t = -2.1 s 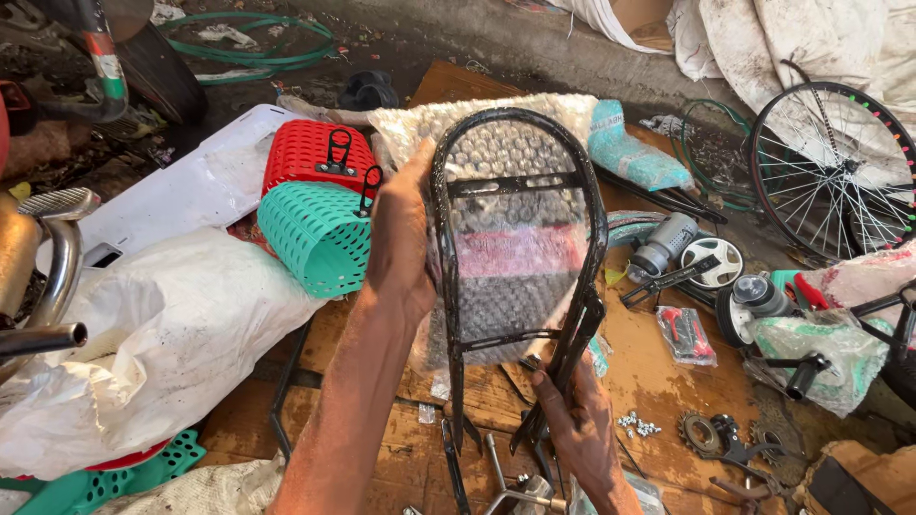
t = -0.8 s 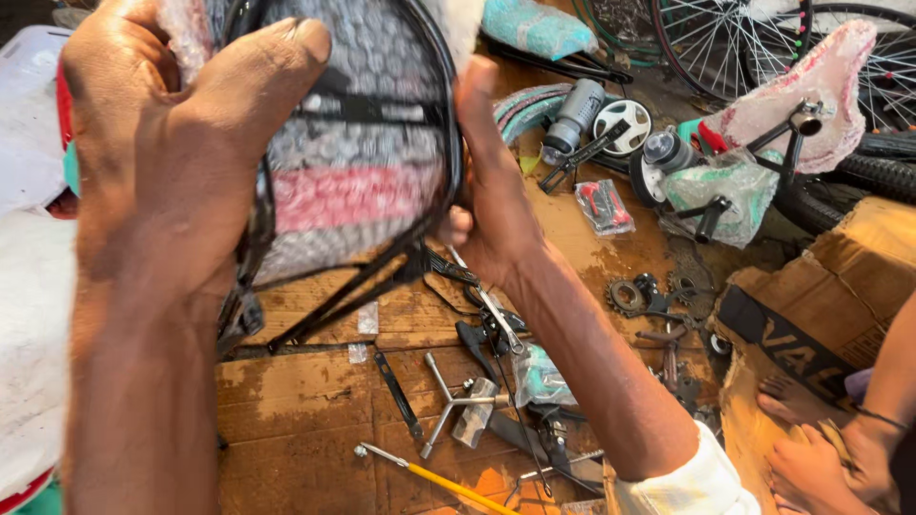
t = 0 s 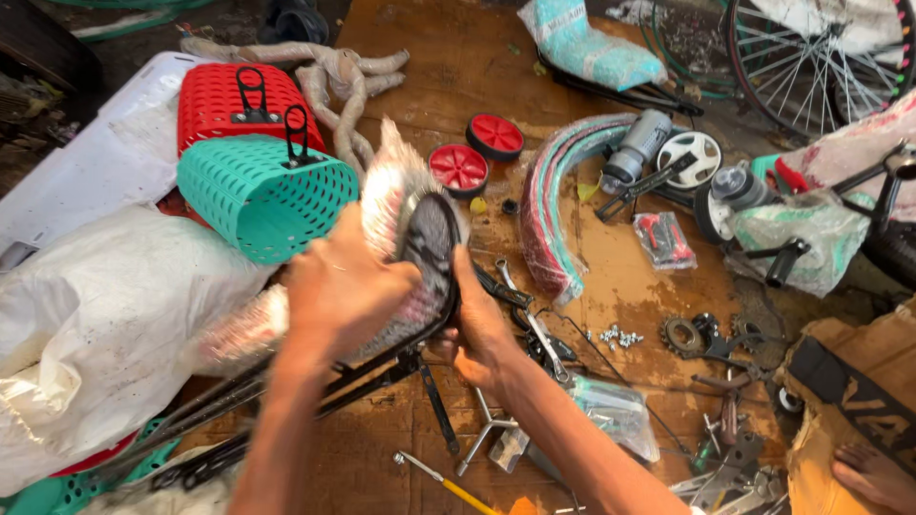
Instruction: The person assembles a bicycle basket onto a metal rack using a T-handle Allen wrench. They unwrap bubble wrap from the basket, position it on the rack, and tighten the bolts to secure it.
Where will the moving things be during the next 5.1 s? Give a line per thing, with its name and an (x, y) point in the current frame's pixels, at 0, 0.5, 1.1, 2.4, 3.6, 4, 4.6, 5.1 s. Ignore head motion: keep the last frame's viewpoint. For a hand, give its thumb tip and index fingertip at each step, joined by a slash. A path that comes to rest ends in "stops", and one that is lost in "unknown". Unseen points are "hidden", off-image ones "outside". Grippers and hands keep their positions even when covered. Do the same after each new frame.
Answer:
black metal bicycle rack: (343, 375) (346, 399) (344, 391) (330, 399) (332, 399) (331, 395) (370, 398) (370, 401)
bubble-wrapped seat cushion: (272, 326) (327, 348) (325, 343) (320, 347) (323, 342) (323, 340) (324, 337) (323, 332)
small bubble-wrapped backrest pad: (401, 200) (473, 268) (467, 265) (470, 267) (469, 262) (469, 260) (460, 252) (459, 250)
left hand: (420, 268)/(375, 227) (468, 319)/(444, 308) (460, 316)/(438, 312) (464, 320)/(443, 310) (463, 315)/(440, 308) (463, 314)/(439, 307) (448, 299)/(434, 304) (446, 299)/(430, 303)
right hand: (465, 253)/(434, 287) (517, 332)/(518, 325) (494, 311)/(489, 304) (489, 314)/(489, 311) (493, 311)/(492, 303) (492, 316)/(490, 308) (487, 320)/(484, 314) (483, 328)/(484, 319)

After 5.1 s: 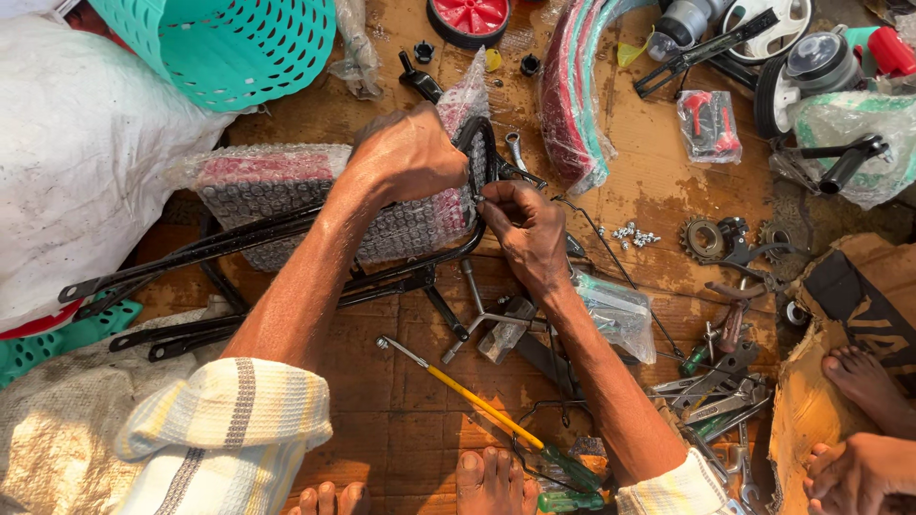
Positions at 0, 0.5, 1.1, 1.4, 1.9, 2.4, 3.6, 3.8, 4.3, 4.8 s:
black metal bicycle rack: (351, 279) (353, 278) (354, 277) (354, 275) (356, 278) (357, 279) (361, 280) (363, 277) (300, 268) (343, 273)
three-way metal socket wrench: (482, 316) (482, 316) (482, 316) (482, 316) (482, 316) (482, 316) (482, 316) (482, 316) (526, 284) (529, 178)
left hand: (444, 170)/(424, 174) (446, 169)/(426, 175) (449, 167)/(429, 172) (448, 167)/(428, 170) (448, 166)/(428, 164) (451, 165)/(429, 165) (455, 176)/(427, 169) (449, 172)/(428, 160) (445, 193)/(419, 185) (439, 182)/(481, 115)
right hand: (484, 208)/(487, 199) (514, 215)/(493, 190) (483, 207)/(485, 193) (479, 199)/(488, 200) (486, 202)/(488, 195) (491, 191)/(486, 196) (500, 216)/(505, 228) (489, 331)/(486, 311) (529, 297)/(519, 283) (522, 192)/(513, 172)

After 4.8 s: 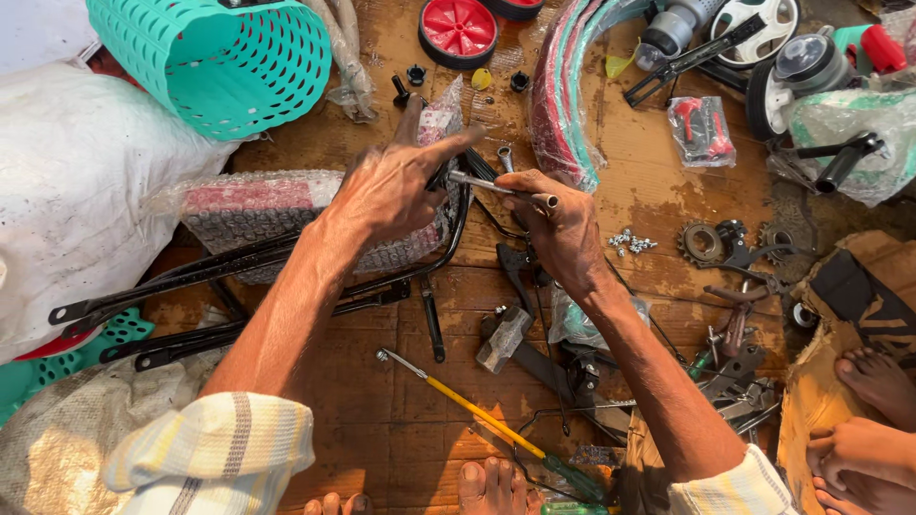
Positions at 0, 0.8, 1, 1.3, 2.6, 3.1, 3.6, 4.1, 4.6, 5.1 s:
left hand: (433, 199)/(471, 133) (447, 198)/(459, 180) (440, 190)/(455, 181) (436, 186)/(453, 183) (439, 189)/(460, 176) (441, 188)/(456, 179) (439, 190)/(454, 182) (443, 188)/(459, 179) stops
right hand: (512, 205)/(502, 186) (505, 189)/(508, 166) (534, 159)/(541, 169) (523, 183)/(525, 196) (533, 188)/(532, 199) (532, 186)/(529, 194) (524, 193)/(526, 219) (530, 181)/(527, 210) (518, 207)/(516, 189) (522, 197)/(506, 176)

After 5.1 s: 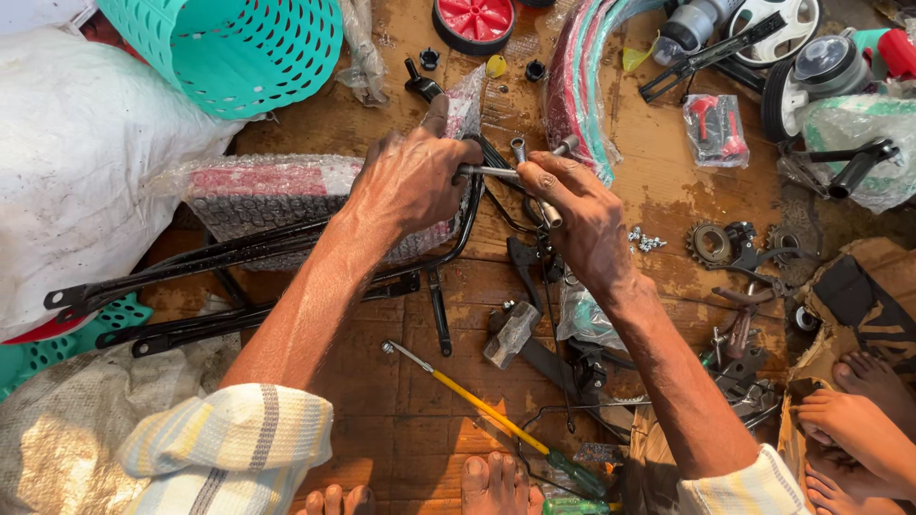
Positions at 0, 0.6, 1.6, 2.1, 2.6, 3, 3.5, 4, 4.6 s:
black metal bicycle rack: (365, 280) (376, 279) (376, 279) (356, 278) (352, 278) stops
bubble-wrapped seat cushion: (293, 200) (297, 200) (297, 199) (286, 195) (286, 188) stops
three-way metal socket wrench: (527, 175) (530, 179) (528, 181) (557, 200) (524, 194) stops
left hand: (449, 181)/(474, 164) (463, 171)/(462, 168) (449, 169)/(461, 172) (442, 179)/(463, 74) (433, 173)/(455, 85) (430, 172)/(456, 88) (437, 170)/(454, 86) (435, 161)/(439, 111) (441, 158)/(444, 106)
right hand: (537, 192)/(521, 169) (538, 179)/(543, 151) (526, 175)/(532, 181) (562, 198)/(550, 210) (523, 182)/(522, 183) (532, 206)/(525, 187) (530, 198)/(523, 206) (539, 197)/(531, 180) (521, 188)/(527, 214)

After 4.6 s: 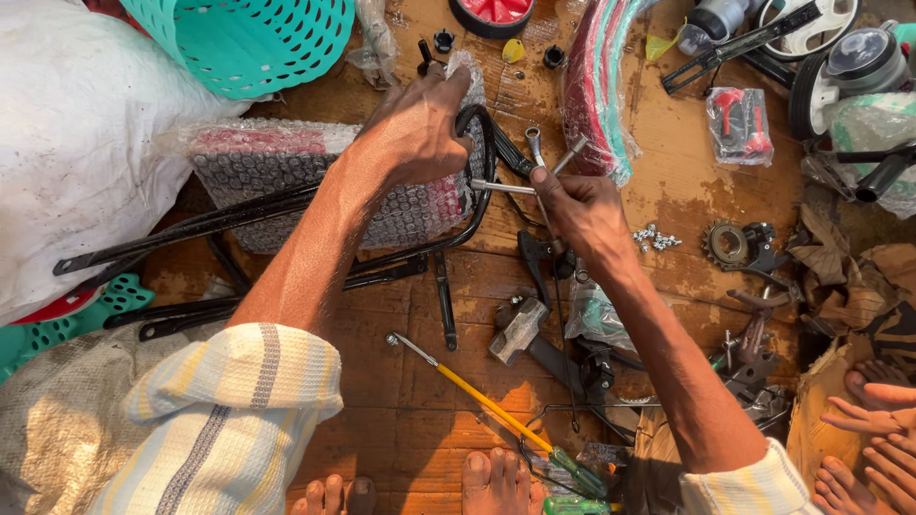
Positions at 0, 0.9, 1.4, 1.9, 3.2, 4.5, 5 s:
three-way metal socket wrench: (540, 190) (537, 185) (536, 186) (537, 193) (560, 200) (540, 160) (542, 177)
left hand: (454, 146)/(459, 91) (451, 150)/(463, 91) (451, 148)/(459, 95) (452, 148)/(465, 87) (451, 173)/(500, 99) (448, 172)/(488, 139) (449, 173)/(492, 144)
right hand: (536, 179)/(540, 207) (538, 171)/(533, 201) (538, 195)/(538, 201) (540, 177)/(533, 191) (555, 181)/(549, 194) (539, 174)/(525, 146) (548, 156)/(532, 171)

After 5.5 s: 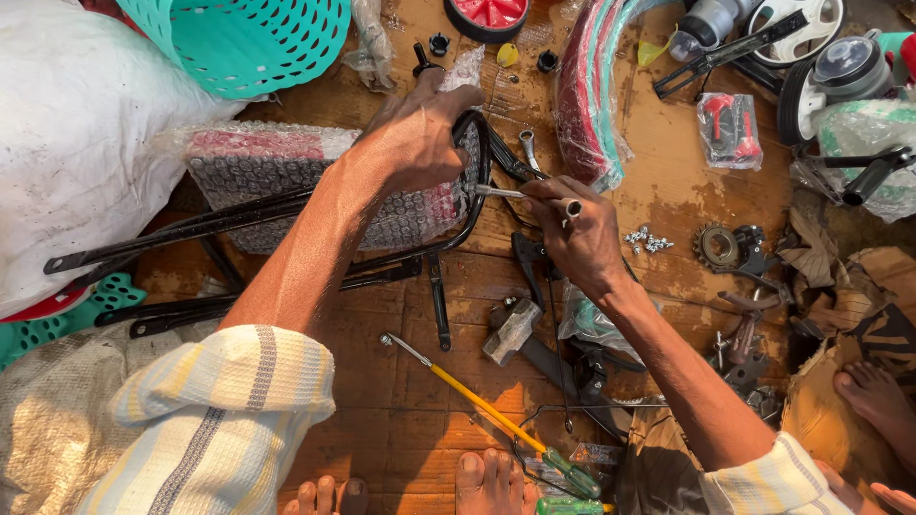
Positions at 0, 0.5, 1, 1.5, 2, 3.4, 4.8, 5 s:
black metal bicycle rack: (355, 266) (353, 267) (362, 267) (366, 258) outside (511, 104) (713, 261) (702, 381)
bubble-wrapped seat cushion: (289, 175) (287, 171) (288, 177) (298, 179) outside (471, 84) (463, 119) (470, 131)
three-way metal socket wrench: (541, 197) (527, 199) (530, 193) (562, 255) (546, 268) (546, 268) hidden hidden
left hand: (440, 160)/(478, 95) (439, 163)/(476, 102) (443, 165)/(481, 100) (473, 152)/(444, 91) outside (419, 95)/(373, 81) (467, 137)/(424, 100) (470, 151)/(425, 118)
right hand: (530, 202)/(525, 194) (522, 211)/(507, 187) (525, 181)/(525, 205) (563, 229)/(582, 230) (676, 183)/(578, 175) (535, 82)/(588, 5) (558, 274)/(517, 234) (659, 341)/(523, 267)

